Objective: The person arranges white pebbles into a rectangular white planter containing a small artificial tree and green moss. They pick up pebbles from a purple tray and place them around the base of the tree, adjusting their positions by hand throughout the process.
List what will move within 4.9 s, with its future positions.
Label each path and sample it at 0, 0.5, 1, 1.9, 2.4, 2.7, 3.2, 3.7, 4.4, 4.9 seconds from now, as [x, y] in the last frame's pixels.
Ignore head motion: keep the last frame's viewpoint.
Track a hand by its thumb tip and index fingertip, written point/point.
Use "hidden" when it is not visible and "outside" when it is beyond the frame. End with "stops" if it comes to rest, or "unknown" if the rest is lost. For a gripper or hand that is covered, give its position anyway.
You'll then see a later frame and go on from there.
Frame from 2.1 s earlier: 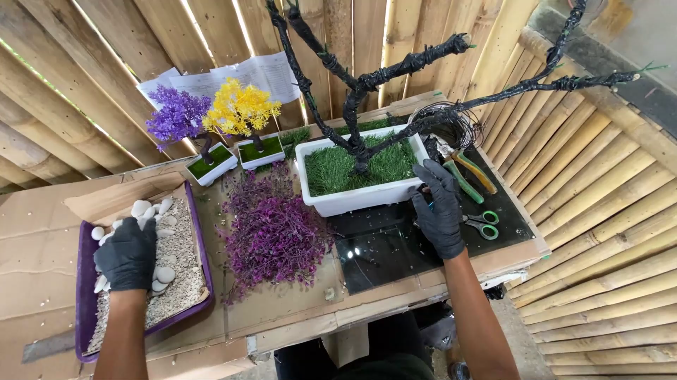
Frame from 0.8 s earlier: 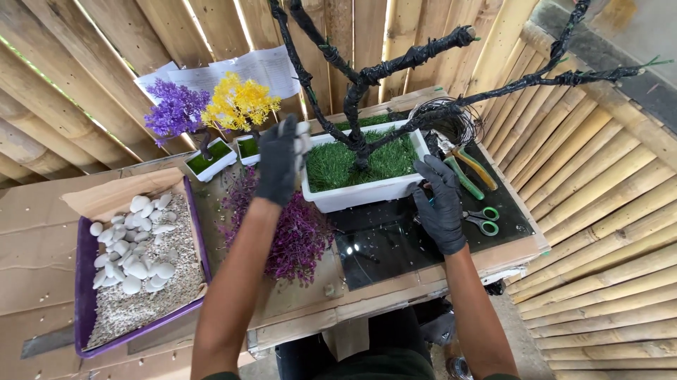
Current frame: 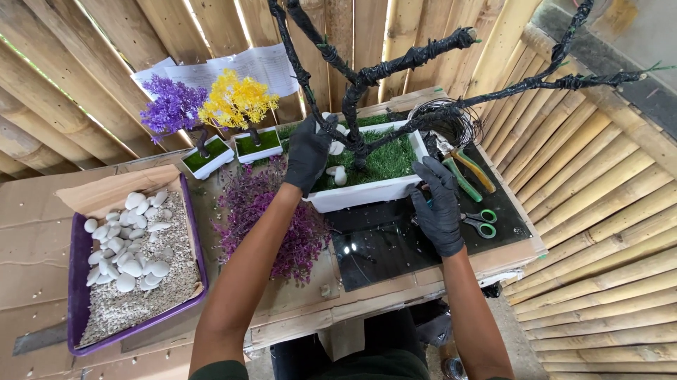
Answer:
purple tray of pebbles and gravel: [137, 261] [137, 261] [137, 261] [137, 261] [137, 261] [137, 261] [137, 265] [163, 277] [189, 278] [184, 280]
pile of purple artificial foliage: [272, 227] [272, 227] [272, 227] [272, 227] [272, 227] [272, 227] [272, 227] [268, 221] [273, 206] [284, 211]
handful of white pebbles: [334, 148] [337, 162] [341, 161] [342, 161] [339, 160] [333, 161] stops
left hand: [339, 120]/[329, 113] [338, 128]/[331, 124] [335, 129]/[331, 118] [334, 134]/[333, 119] [333, 130]/[335, 123] [235, 174]/[223, 156] [75, 288]/[80, 287] [106, 324]/[96, 298] [148, 331]/[134, 316] [148, 333]/[139, 321]
right hand: [410, 186]/[416, 163] [411, 188]/[416, 164] [417, 155]/[416, 140] [374, 146]/[372, 131] [369, 135]/[373, 122] [391, 119]/[389, 111] [372, 233]/[365, 227] [280, 268]/[273, 243] [304, 230]/[284, 222] [241, 302]/[218, 283]

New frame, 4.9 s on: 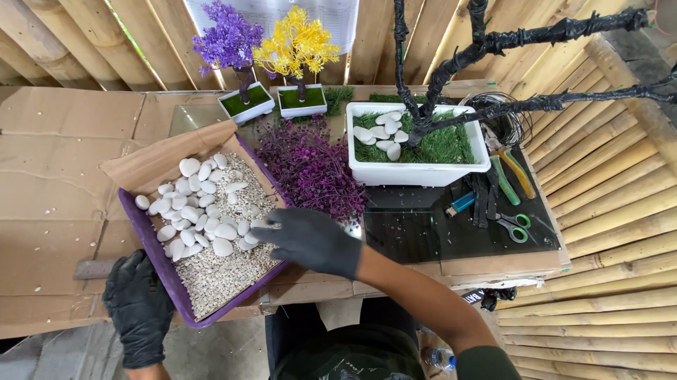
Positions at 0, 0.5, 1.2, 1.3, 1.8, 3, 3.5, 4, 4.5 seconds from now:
handful of white and beige pebbles: hidden [225, 243] [224, 239] [224, 239] [197, 243] [335, 158] [380, 149] [372, 153] [372, 153]
few white pebbles: hidden hidden [238, 234] [237, 232] [235, 230] [444, 152] [449, 146] stops
left hand: [165, 269]/[158, 255] [234, 252]/[223, 218] [230, 246]/[220, 231] [229, 247]/[220, 232] [201, 252]/[209, 238] [343, 155]/[356, 146] [371, 143]/[387, 125] [241, 175]/[245, 163] [224, 198]/[234, 179]
right hand: [271, 255]/[252, 232] [257, 235]/[256, 231] [248, 248]/[248, 243] [246, 249]/[245, 241] [255, 241]/[238, 238] [451, 135]/[456, 118] [414, 163]/[411, 149] [375, 179]/[374, 152] [367, 173]/[368, 149]

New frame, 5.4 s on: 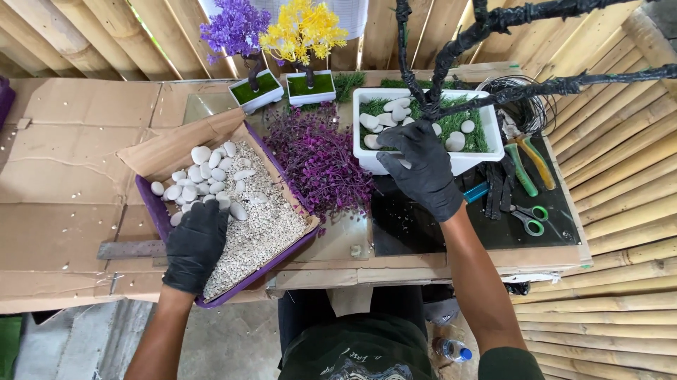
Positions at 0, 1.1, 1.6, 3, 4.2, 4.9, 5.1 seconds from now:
handful of white pebbles: [212, 207] [201, 171] [406, 121] [395, 112] [395, 112] [399, 116] [391, 114]
left hand: [228, 214]/[217, 209] [197, 138]/[199, 136] [412, 98]/[406, 95] [368, 115]/[363, 101] [423, 141]/[423, 136] [390, 113]/[390, 106] [378, 88]/[374, 86]
right hand: [380, 153]/[379, 140] [447, 139]/[440, 130] [489, 160]/[495, 147] [442, 155]/[444, 143] [445, 152]/[448, 149] [455, 143]/[456, 142] [451, 145]/[452, 143]

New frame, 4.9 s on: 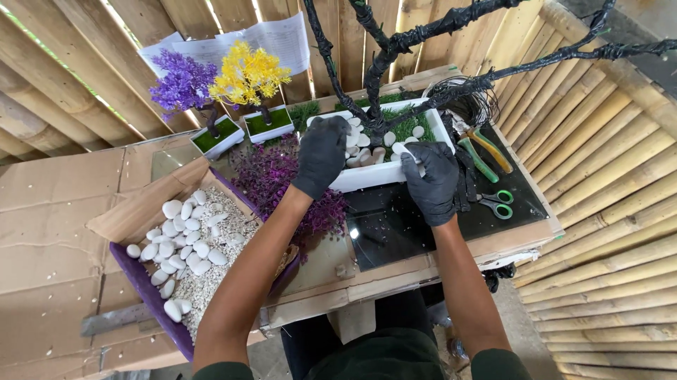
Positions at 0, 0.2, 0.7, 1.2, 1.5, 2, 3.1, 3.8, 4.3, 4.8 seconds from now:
left hand: [345, 134]/[343, 127] [328, 114]/[325, 113] [322, 133]/[318, 122] [324, 135]/[322, 120] [349, 138]/[344, 119] [350, 133]/[337, 129] [362, 125]/[356, 116] [345, 123]/[333, 118] [346, 124]/[339, 102] [363, 148]/[356, 140]

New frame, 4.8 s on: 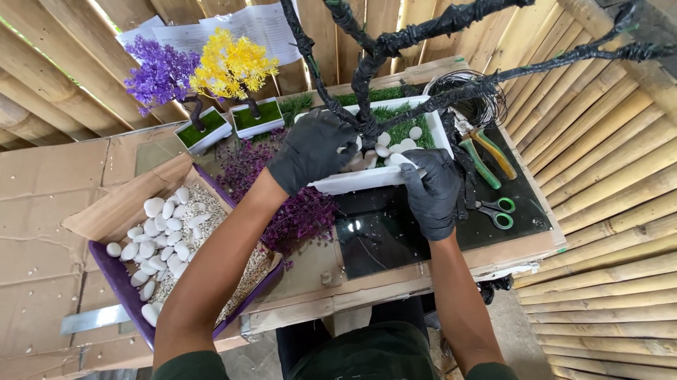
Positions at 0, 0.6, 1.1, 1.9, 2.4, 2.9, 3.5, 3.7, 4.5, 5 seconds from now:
left hand: [357, 148]/[350, 139] [374, 160]/[381, 155] [383, 154]/[371, 155] [362, 107]/[352, 108] [358, 114]/[355, 107] [360, 112]/[357, 97] [323, 146]/[317, 134] [330, 145]/[321, 138] [350, 151]/[340, 151] [333, 160]/[326, 146]

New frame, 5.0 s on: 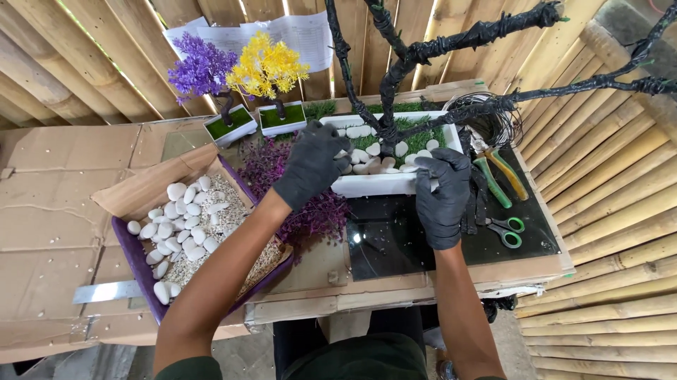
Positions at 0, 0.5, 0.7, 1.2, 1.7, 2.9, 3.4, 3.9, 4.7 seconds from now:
left hand: [350, 162]/[345, 148] [352, 150]/[346, 141] [338, 135]/[338, 129] [334, 134]/[330, 125] [334, 145]/[333, 128] [351, 172]/[345, 158] [345, 155]/[348, 132] [342, 154]/[342, 144] [337, 163]/[338, 145]
right hand: [423, 164]/[419, 155] [412, 174]/[410, 158] [395, 185]/[388, 167] [402, 177]/[410, 158] [401, 176]/[409, 159] [402, 175]/[409, 161] stops

